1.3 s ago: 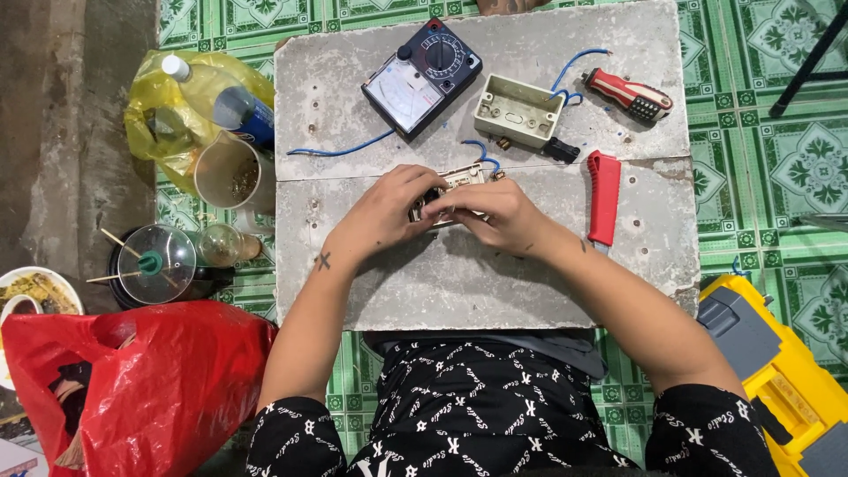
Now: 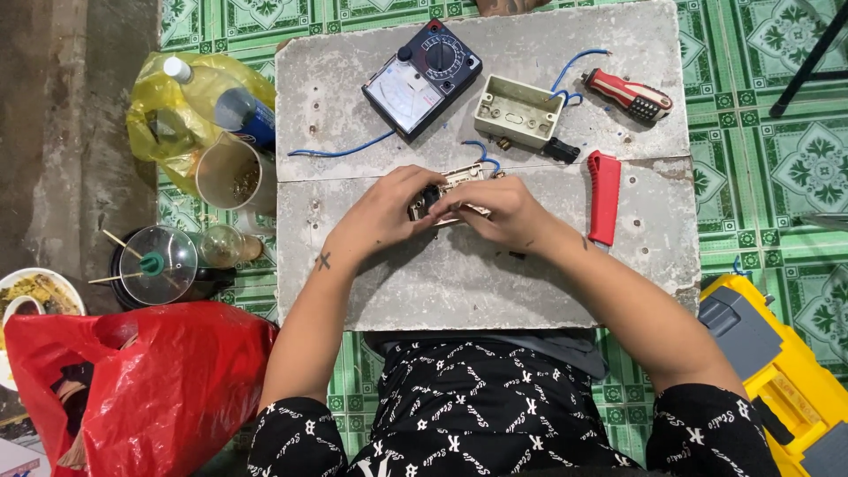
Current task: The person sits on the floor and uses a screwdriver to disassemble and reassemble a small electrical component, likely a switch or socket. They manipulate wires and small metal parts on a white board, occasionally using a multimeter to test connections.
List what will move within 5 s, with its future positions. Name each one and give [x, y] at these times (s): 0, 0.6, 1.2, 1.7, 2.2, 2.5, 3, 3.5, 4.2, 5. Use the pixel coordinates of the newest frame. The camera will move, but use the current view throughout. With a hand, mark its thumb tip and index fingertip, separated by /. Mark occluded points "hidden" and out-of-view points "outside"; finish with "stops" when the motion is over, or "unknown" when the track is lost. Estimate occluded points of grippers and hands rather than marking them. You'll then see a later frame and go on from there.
left hand: [430, 223]/[443, 182] [431, 223]/[440, 179] [433, 220]/[440, 181] [432, 222]/[440, 183] [432, 223]/[438, 185] [435, 224]/[439, 197] [431, 222]/[437, 194] [432, 226]/[438, 200] [434, 223]/[435, 208] [431, 221]/[426, 213]
right hand: [449, 210]/[437, 209] [444, 209]/[444, 210] [447, 210]/[442, 213] [448, 211]/[441, 213] [448, 210]/[453, 206] [448, 201]/[452, 199] [446, 203]/[443, 201] [450, 197]/[448, 196] [442, 203]/[441, 200] [443, 206]/[427, 200]

